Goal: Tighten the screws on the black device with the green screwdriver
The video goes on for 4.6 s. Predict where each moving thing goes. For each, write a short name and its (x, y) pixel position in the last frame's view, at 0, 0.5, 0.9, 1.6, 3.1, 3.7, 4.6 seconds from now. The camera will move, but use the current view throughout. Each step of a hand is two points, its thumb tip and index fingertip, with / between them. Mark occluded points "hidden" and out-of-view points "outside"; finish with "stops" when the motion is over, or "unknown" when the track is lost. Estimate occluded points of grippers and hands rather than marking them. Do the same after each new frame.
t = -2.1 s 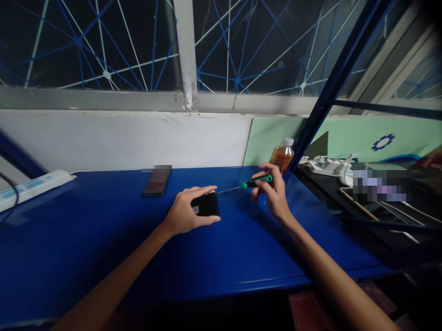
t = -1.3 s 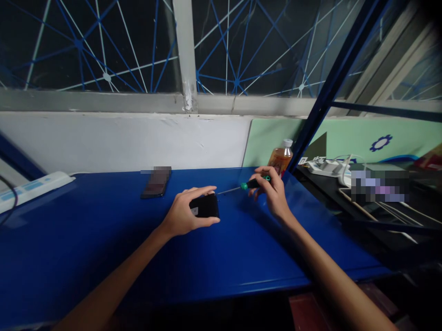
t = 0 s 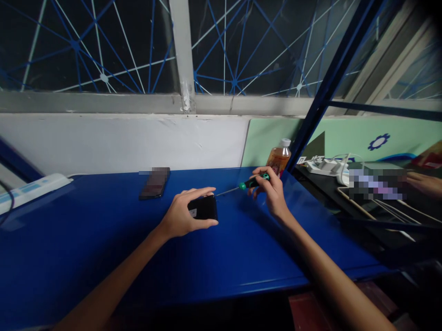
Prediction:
left hand: (216, 222)/(216, 190) (215, 219)/(215, 192) (214, 220)/(214, 195) (211, 224)/(214, 200) (212, 207)/(212, 208) (213, 207)/(216, 208) (210, 216)/(211, 182)
right hand: (256, 176)/(256, 175) (251, 179)/(253, 171) (249, 179)/(252, 172) (242, 183)/(247, 182) (243, 182)/(249, 185) (245, 182)/(250, 185) (251, 177)/(257, 181)

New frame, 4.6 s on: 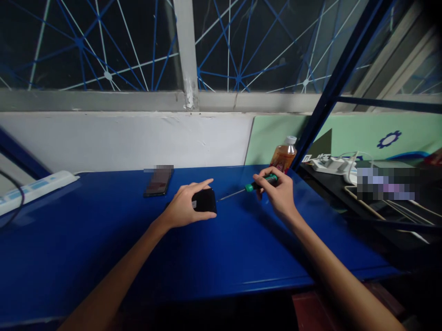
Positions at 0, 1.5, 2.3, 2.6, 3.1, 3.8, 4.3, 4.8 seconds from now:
right hand: (255, 175)/(262, 179) (256, 177)/(258, 174) (255, 178)/(259, 181) (259, 179)/(260, 178) (256, 181)/(261, 173) (258, 182)/(258, 171) (255, 178)/(258, 180) (253, 178)/(257, 181)

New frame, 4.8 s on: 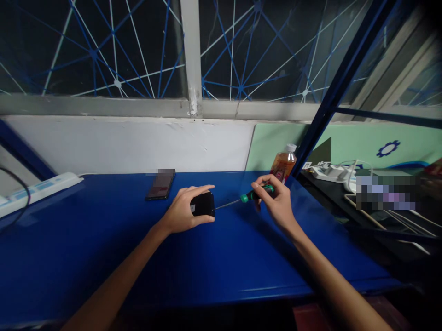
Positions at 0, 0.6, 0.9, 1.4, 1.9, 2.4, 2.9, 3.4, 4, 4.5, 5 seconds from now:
black rectangular device: (200, 205) (200, 206) (200, 205) (199, 205) (199, 204) (199, 204) (192, 202) (191, 204) (195, 209) (191, 221) (197, 218)
green and black screwdriver: (249, 197) (248, 197) (248, 196) (248, 197) (247, 195) (245, 195) (237, 201) (239, 200) (246, 196) (249, 194) (253, 190)
left hand: (214, 218)/(215, 188) (213, 219)/(214, 189) (214, 219)/(215, 189) (213, 218)/(215, 190) (212, 217)/(214, 190) (212, 217)/(213, 190) (206, 213)/(205, 187) (201, 212)/(204, 186) (204, 215)/(202, 191) (203, 202)/(207, 199) (198, 195)/(191, 198)
right hand: (254, 185)/(258, 187) (259, 183)/(256, 187) (255, 184)/(259, 185) (255, 185)/(257, 189) (256, 186)/(255, 183) (251, 190)/(255, 183) (241, 199)/(244, 195) (241, 199)/(243, 196) (250, 193)/(253, 190) (253, 190)/(256, 190) (257, 186)/(261, 186)

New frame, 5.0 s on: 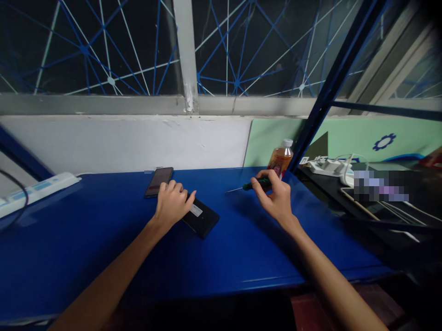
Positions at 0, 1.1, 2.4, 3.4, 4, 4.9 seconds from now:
black rectangular device: (196, 214) (197, 214) (199, 215) (202, 209) (201, 206) (201, 205)
left hand: (196, 192)/(190, 195) (216, 206)/(217, 209) (213, 205)/(216, 208) (218, 226)/(220, 191) (216, 220)/(217, 188) (215, 218)/(215, 187)

